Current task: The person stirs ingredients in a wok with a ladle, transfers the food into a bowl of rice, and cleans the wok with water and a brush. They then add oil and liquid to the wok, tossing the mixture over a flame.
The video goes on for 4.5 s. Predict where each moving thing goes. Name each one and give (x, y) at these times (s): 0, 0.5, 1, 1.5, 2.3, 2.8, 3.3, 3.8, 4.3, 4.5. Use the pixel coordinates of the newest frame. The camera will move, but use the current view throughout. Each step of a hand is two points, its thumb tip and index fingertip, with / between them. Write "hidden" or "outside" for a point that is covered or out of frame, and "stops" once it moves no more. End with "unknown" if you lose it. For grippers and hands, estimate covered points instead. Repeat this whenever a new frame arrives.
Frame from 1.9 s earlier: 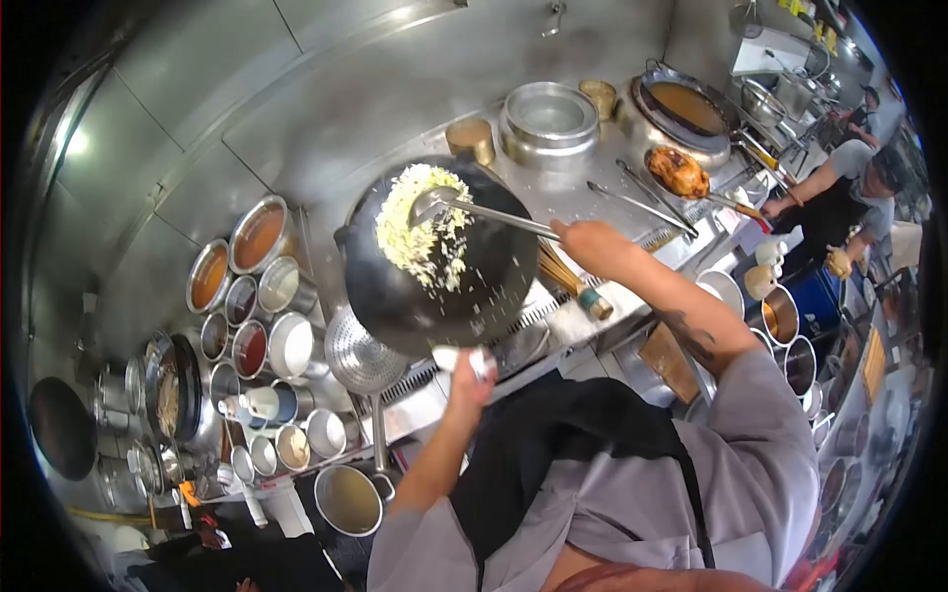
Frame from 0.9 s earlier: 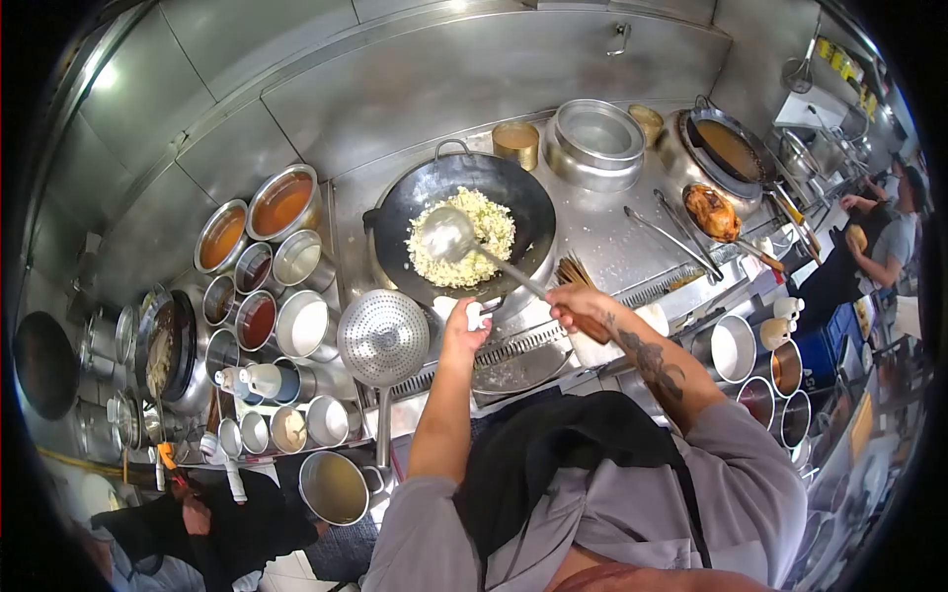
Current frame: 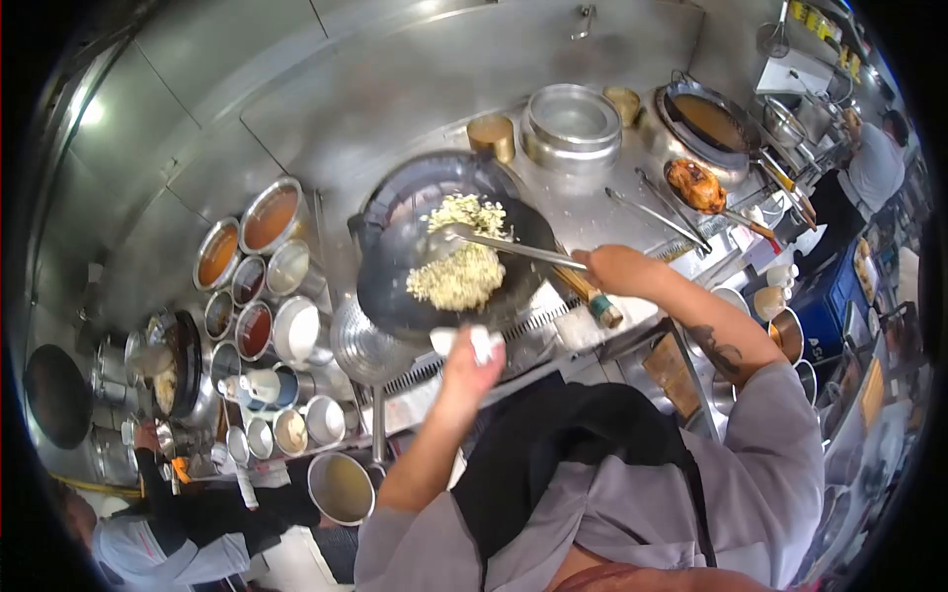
black wok: (456, 266) (462, 257) (455, 250) (441, 230) (434, 227) (436, 228) (453, 265) (452, 248) (464, 274) (455, 257)
steel ladle with wooden handle: (521, 250) (517, 232) (532, 254) (484, 151) (496, 235) (500, 261) (514, 289) (515, 251) (527, 235) (531, 265)
small white cloth: (467, 343) (477, 359) (455, 317) (444, 305) (447, 304) (447, 305) (463, 340) (452, 318) (478, 377) (451, 331)
left hand: (467, 324)/(475, 326) (482, 344)/(488, 348) (459, 299)/(464, 302) (451, 294)/(454, 295) (455, 289)/(457, 293) (456, 292)/(458, 293) (470, 315)/(476, 317) (455, 311)/(460, 315) (480, 353)/(487, 359) (454, 311)/(460, 317)
right hand: (591, 277)/(583, 261) (581, 259)/(576, 248) (603, 270)/(595, 262) (556, 243)/(534, 220) (516, 271)/(518, 271) (565, 296)/(551, 278) (614, 314)/(591, 293) (601, 283)/(592, 269) (609, 265)/(601, 254) (625, 298)/(609, 275)

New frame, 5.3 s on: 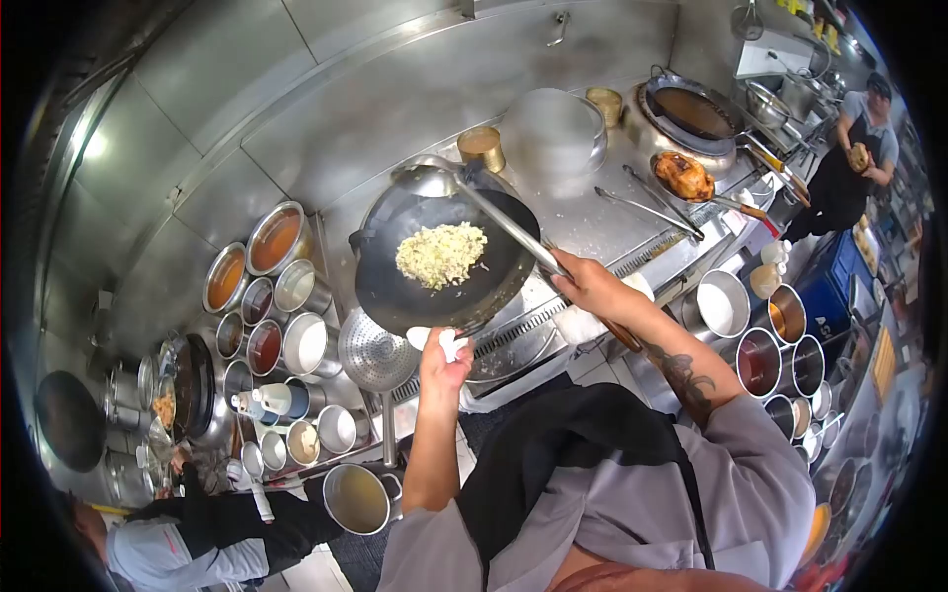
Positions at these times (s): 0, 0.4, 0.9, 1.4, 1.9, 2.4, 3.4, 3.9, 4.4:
black wok: (446, 262) (448, 253) (461, 260) (485, 254) (483, 251) (469, 256) (666, 472) hidden hidden
steel ladle with wooden handle: (515, 234) (517, 288) (529, 325) (509, 312) (509, 312) (504, 292) (626, 518) hidden hidden
small white cloth: (438, 342) (445, 341) (459, 351) (470, 349) (470, 350) (466, 358) (508, 551) outside hidden
left hand: (446, 326)/(450, 328) (453, 334)/(457, 336) (466, 340)/(473, 343) (473, 339)/(479, 343) (466, 334)/(482, 341) (472, 347)/(478, 346) (496, 571)/(501, 568) outside unknown
right hand: (557, 281)/(552, 254) (529, 309)/(533, 316) (567, 325)/(562, 342) (601, 343)/(601, 352) (588, 350)/(584, 361) (554, 303)/(546, 321) outside unknown

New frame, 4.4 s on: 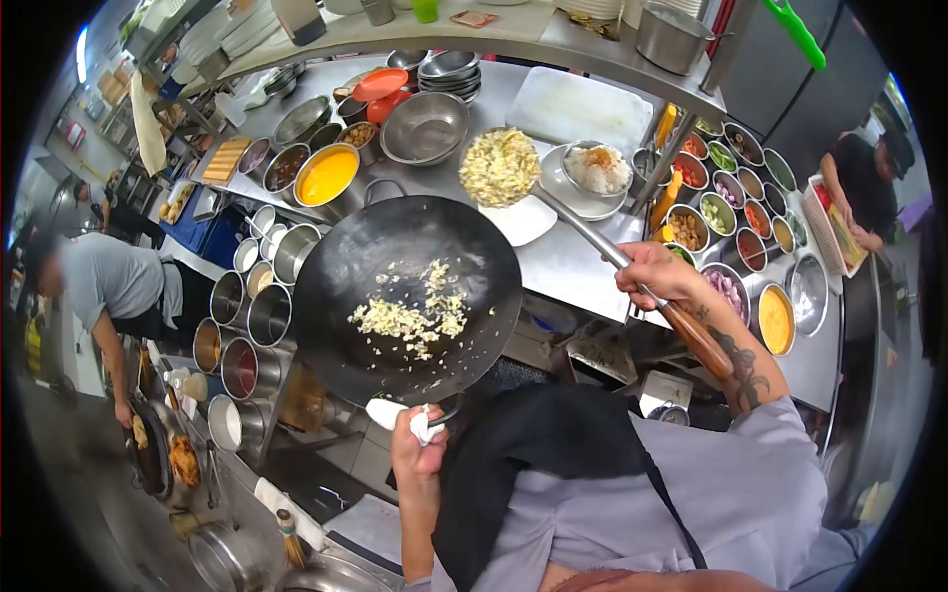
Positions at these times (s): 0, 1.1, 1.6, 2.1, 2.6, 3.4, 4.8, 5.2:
black wok: (409, 303) (383, 402) (379, 399) (367, 402) (365, 415) (362, 402) (386, 419) (369, 411)
steel ladle with wooden handle: (595, 240) (572, 244) (513, 321) (486, 357) (459, 379) (426, 371) (504, 368) (577, 271)
small white cloth: (407, 420) (392, 494) (390, 481) (392, 477) (392, 485) (384, 466) (404, 500) (389, 504)
left hand: (414, 409)/(423, 407) (397, 485)/(404, 485) (394, 471)/(403, 475) (395, 468)/(400, 468) (398, 475)/(400, 476) (387, 460)/(392, 461) (412, 493)/(415, 494) (395, 495)/(403, 497)
right hand: (620, 279)/(607, 269) (599, 307)/(599, 279) (549, 411)/(550, 384) (536, 418)/(526, 393) (509, 429)/(490, 404) (481, 423)/(460, 397) (504, 424)/(498, 418) (577, 332)/(573, 304)

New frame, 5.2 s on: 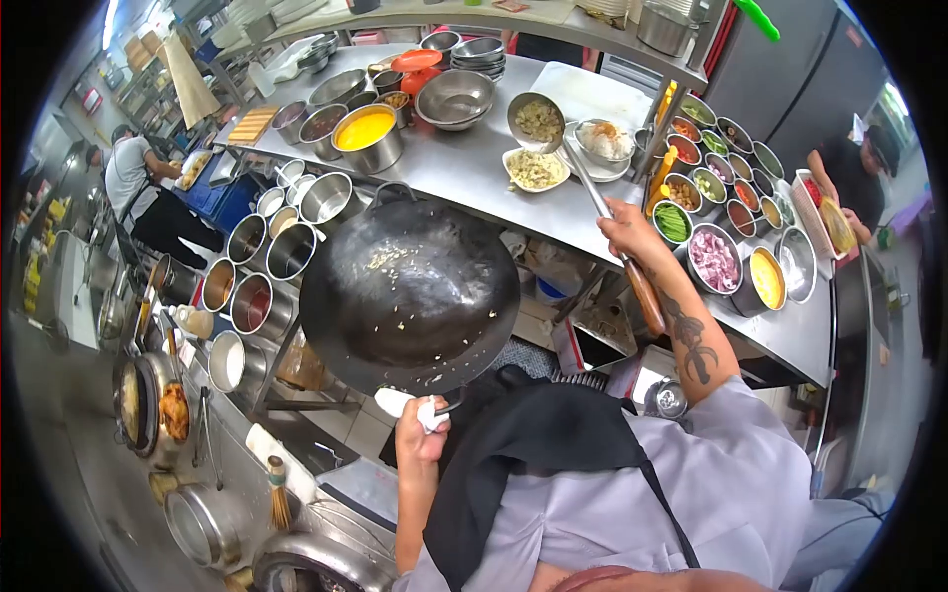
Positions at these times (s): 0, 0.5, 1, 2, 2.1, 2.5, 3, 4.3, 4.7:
black wok: (409, 302) (405, 309) (406, 298) (300, 475) (301, 511) (322, 590) outside outside outside
steel ladle with wooden handle: (592, 195) (584, 188) (590, 173) (265, 462) (277, 497) (280, 552) (222, 567) (166, 516) (179, 509)
small white cloth: (415, 408) (415, 406) (420, 387) (376, 540) (373, 563) outside (333, 589) hidden hidden
left hand: (423, 397)/(431, 399) (419, 399)/(427, 400) (421, 383)/(434, 385) (378, 525)/(381, 517) (375, 548)/(377, 540) outside (333, 584)/(333, 579) (418, 516)/(425, 517) (411, 528)/(420, 529)
right hand: (599, 223)/(593, 209) (602, 230)/(605, 206) (608, 226)/(611, 202) (350, 399)/(308, 403) (350, 420)/(326, 427) (329, 495)/(324, 493) (246, 538)/(243, 538) (181, 502)/(180, 499) (186, 506)/(189, 504)

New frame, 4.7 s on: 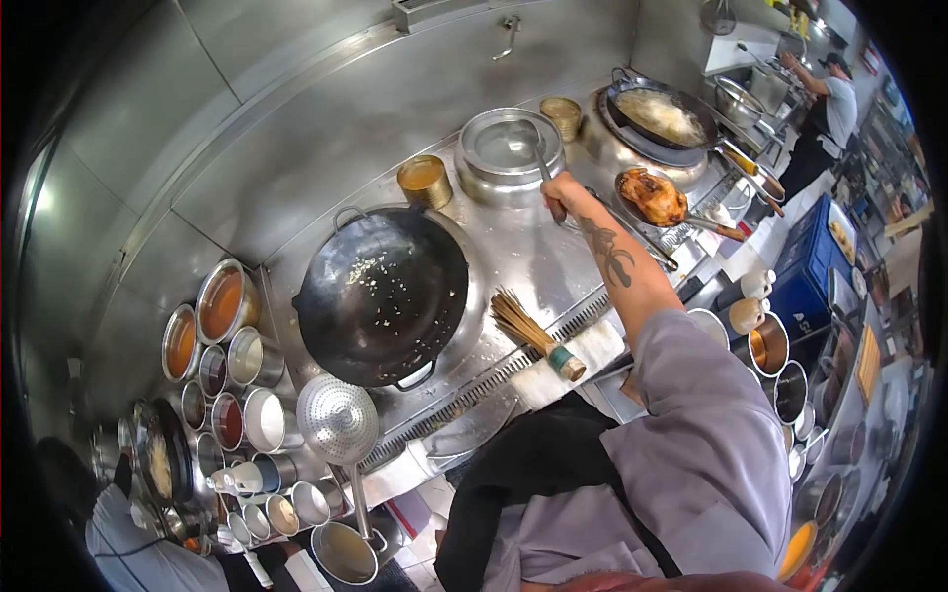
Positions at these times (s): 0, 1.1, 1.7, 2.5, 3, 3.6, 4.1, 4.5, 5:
steel ladle with wooden handle: (542, 170) (449, 337) (493, 131) (530, 160) (436, 288) (387, 271) (442, 303) (381, 385) (357, 371)
small white cloth: hidden (440, 517) (447, 522) (397, 492) (411, 447) (402, 465) stops
left hand: (433, 471)/(428, 470) (453, 517)/(453, 521) (464, 521)/(463, 519) (417, 496)/(397, 492) (418, 461)/(389, 453) (420, 428)/(393, 411) (438, 368)/(433, 366) (373, 403)/(407, 396) (366, 442)/(356, 424)
right hand: (546, 189)/(547, 195) (499, 333)/(484, 345) (527, 182)/(524, 165) (545, 150)/(536, 156) (479, 275)/(460, 289) (413, 292)/(415, 297) (466, 331)/(465, 334) (456, 375)/(452, 362) (553, 359)/(559, 344)

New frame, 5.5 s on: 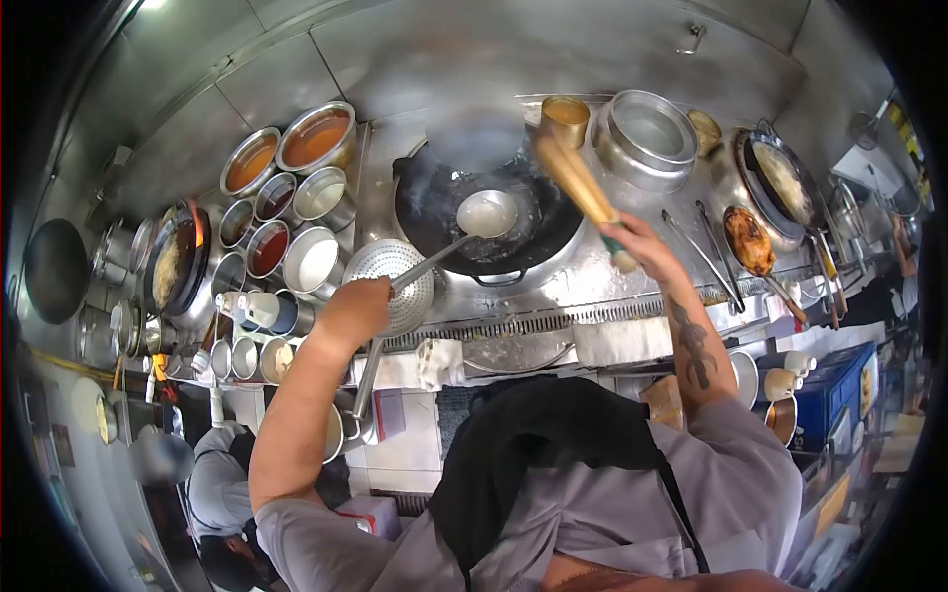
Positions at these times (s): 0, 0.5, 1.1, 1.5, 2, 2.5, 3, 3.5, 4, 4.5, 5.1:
bamboo wok brush: (587, 197) (509, 218) (516, 208) (511, 227) (531, 185) (504, 221) (494, 229) (524, 202) (536, 207) (536, 167) (529, 197)
left hand: (381, 305)/(384, 295) (384, 305)/(387, 294) (372, 316)/(380, 291) (368, 306)/(377, 281) (355, 286)/(358, 274) (364, 288)/(363, 287) (367, 286)/(363, 284) (367, 303)/(360, 298) (386, 343)/(374, 342) (393, 327)/(379, 323) (384, 334)/(375, 333)
right hand: (605, 232)/(602, 227) (536, 226)/(536, 217) (534, 221)/(542, 219) (537, 226)/(549, 221) (556, 204)/(564, 190) (529, 228)/(534, 216) (520, 240)/(530, 230) (548, 215)/(552, 199) (559, 213)/(561, 199) (546, 191)/(552, 183) (553, 209)/(562, 199)

